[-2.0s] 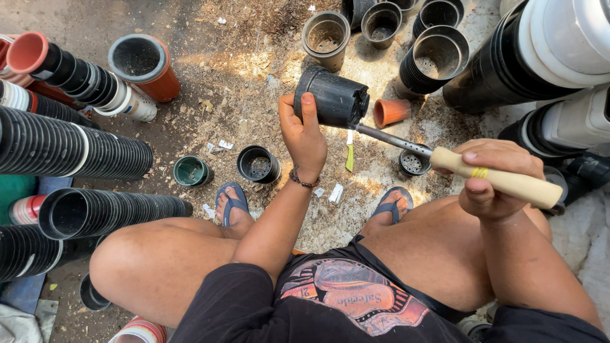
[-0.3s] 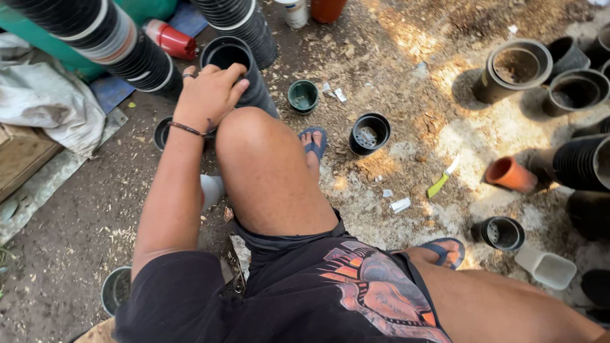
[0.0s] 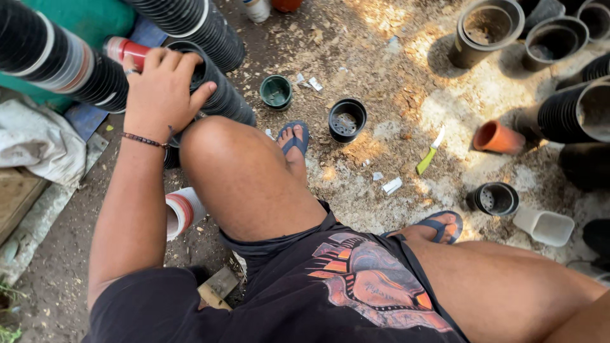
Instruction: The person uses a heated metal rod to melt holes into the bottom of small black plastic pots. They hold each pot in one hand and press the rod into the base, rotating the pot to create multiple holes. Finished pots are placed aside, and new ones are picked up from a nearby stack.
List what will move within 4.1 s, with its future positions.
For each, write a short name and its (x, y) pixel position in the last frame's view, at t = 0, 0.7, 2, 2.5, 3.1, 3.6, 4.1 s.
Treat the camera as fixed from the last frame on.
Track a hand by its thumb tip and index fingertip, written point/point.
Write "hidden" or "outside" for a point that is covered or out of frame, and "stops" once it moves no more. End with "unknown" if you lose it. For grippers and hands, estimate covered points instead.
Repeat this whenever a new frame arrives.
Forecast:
small black plastic pot: (186, 66) (157, 71) stops
small black plastic pot: (347, 119) (347, 119) (353, 103) (457, 93) (440, 101) (442, 98) (463, 91)
left hand: (214, 86)/(200, 61) (338, 135)/(340, 132) (353, 123)/(355, 118) (440, 81)/(446, 85) (435, 83)/(439, 91) (423, 81)/(435, 82) (432, 67)/(452, 64)

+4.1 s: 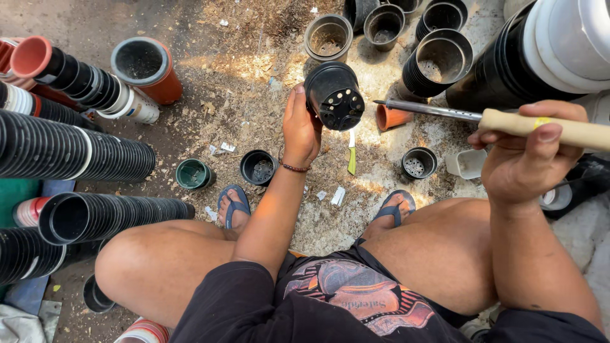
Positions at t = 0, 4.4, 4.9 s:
small black plastic pot: (335, 95) (39, 215) (39, 215)
small black plastic pot: (258, 167) (263, 130) (322, 109)
left hand: (298, 90)/(313, 80) (263, 143)/(261, 138) (313, 95)/(322, 98)

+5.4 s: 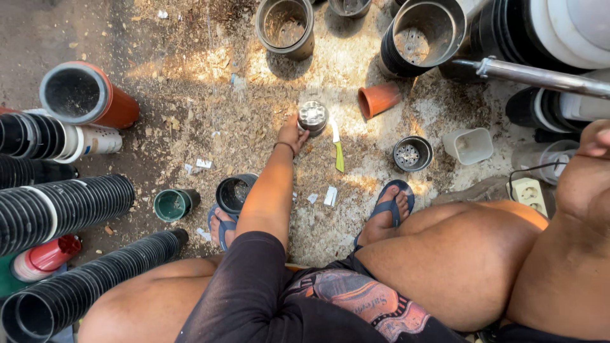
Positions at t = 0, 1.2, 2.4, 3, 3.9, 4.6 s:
soldering iron with wooden handle: (562, 80) (489, 182) (462, 227) (457, 228) (450, 238) (452, 249)
small black plastic pot: (313, 117) (311, 150) (309, 164) (321, 168) (315, 165) (314, 167)
left hand: (295, 94)/(308, 98) (271, 157)/(289, 150) (268, 175)/(285, 176) (294, 188)/(313, 181) (281, 178)/(306, 170) (278, 178)/(303, 167)
right hand: outside/(609, 152) (552, 213)/(527, 184) (506, 261)/(501, 218) (490, 261)/(491, 221) (476, 271)/(471, 231) (482, 282)/(478, 241)

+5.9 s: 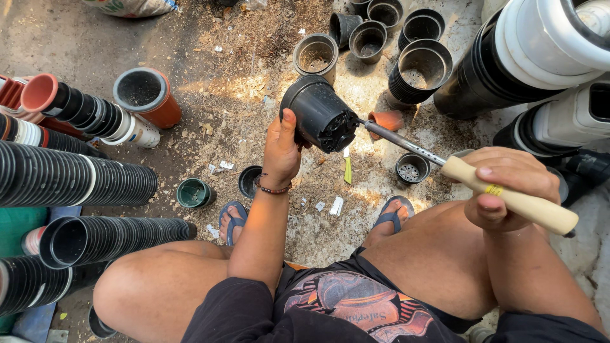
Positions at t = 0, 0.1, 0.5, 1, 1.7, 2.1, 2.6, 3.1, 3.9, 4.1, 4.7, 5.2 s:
soldering iron with wooden handle: (456, 168) (453, 167) (453, 166) (449, 173) (450, 166) (440, 171) (442, 168) (439, 166) (446, 167) (450, 168) (441, 171) (443, 173)
left hand: (284, 113)/(309, 113) (284, 112)/(311, 114) (285, 111)/(311, 116) (283, 109)/(308, 115) (289, 115)/(312, 121) (288, 115)/(310, 121) (285, 112)/(309, 118) (286, 111)/(309, 118) (287, 111)/(312, 118) (290, 113)/(315, 120) (293, 116)/(317, 121) (294, 116)/(320, 122)
right hand: (489, 206)/(490, 166) (484, 205)/(484, 165) (483, 204)/(483, 165) (475, 204)/(467, 168) (479, 205)/(484, 166) (459, 202)/(467, 171) (461, 199)/(468, 168) (455, 196)/(463, 167) (465, 195)/(469, 165) (475, 201)/(476, 167) (456, 201)/(461, 172) (454, 201)/(465, 174)

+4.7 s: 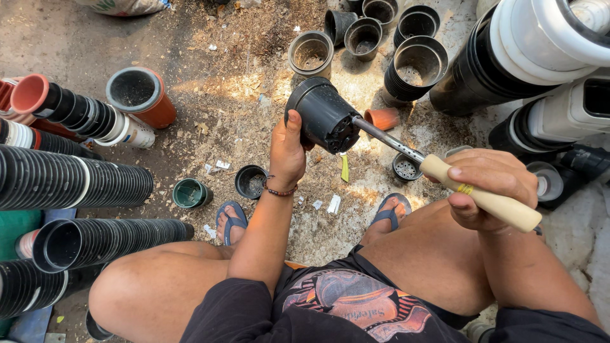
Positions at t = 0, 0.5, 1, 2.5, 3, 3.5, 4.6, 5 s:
soldering iron with wooden handle: (437, 168) (439, 169) (452, 162) (440, 165) (437, 161) (437, 165) (436, 169) (442, 174)
left hand: (289, 114)/(313, 119) (290, 114)/(316, 120) (293, 109)/(315, 119) (295, 116)/(318, 117) (290, 113)/(313, 111) (295, 114)/(316, 117) (288, 111)/(313, 105) (289, 111)/(313, 106)
right hand: (452, 198)/(457, 168) (450, 198)/(461, 170) (478, 195)/(476, 159) (462, 198)/(461, 162) (461, 188)/(459, 159) (457, 198)/(459, 163) (454, 197)/(459, 167) (471, 208)/(468, 173)

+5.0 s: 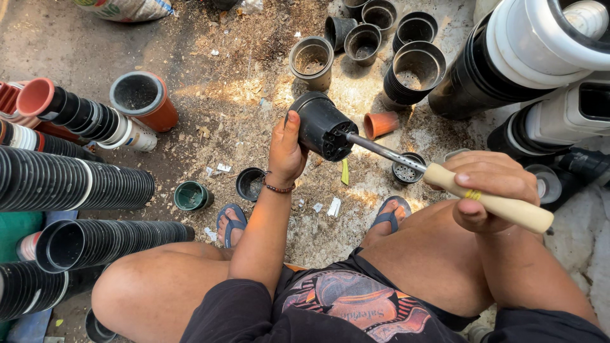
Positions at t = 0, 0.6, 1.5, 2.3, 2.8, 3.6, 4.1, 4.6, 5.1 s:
soldering iron with wooden handle: (439, 175) (427, 180) (427, 181) (433, 185) (436, 184) (435, 180) (426, 190) (424, 189) (421, 190)
left hand: (289, 114)/(312, 109) (294, 119)/(316, 119) (293, 118)/(315, 117) (295, 118)/(318, 121) (295, 117)/(318, 118) (291, 115)/(316, 111) (273, 110)/(300, 102) stops
right hand: (467, 208)/(464, 174) (442, 208)/(444, 182) (442, 211)/(446, 182) (448, 218)/(453, 188) (454, 216)/(455, 185) (454, 210)/(455, 180) (449, 218)/(448, 187) (441, 213)/(443, 185) (433, 217)/(435, 190)

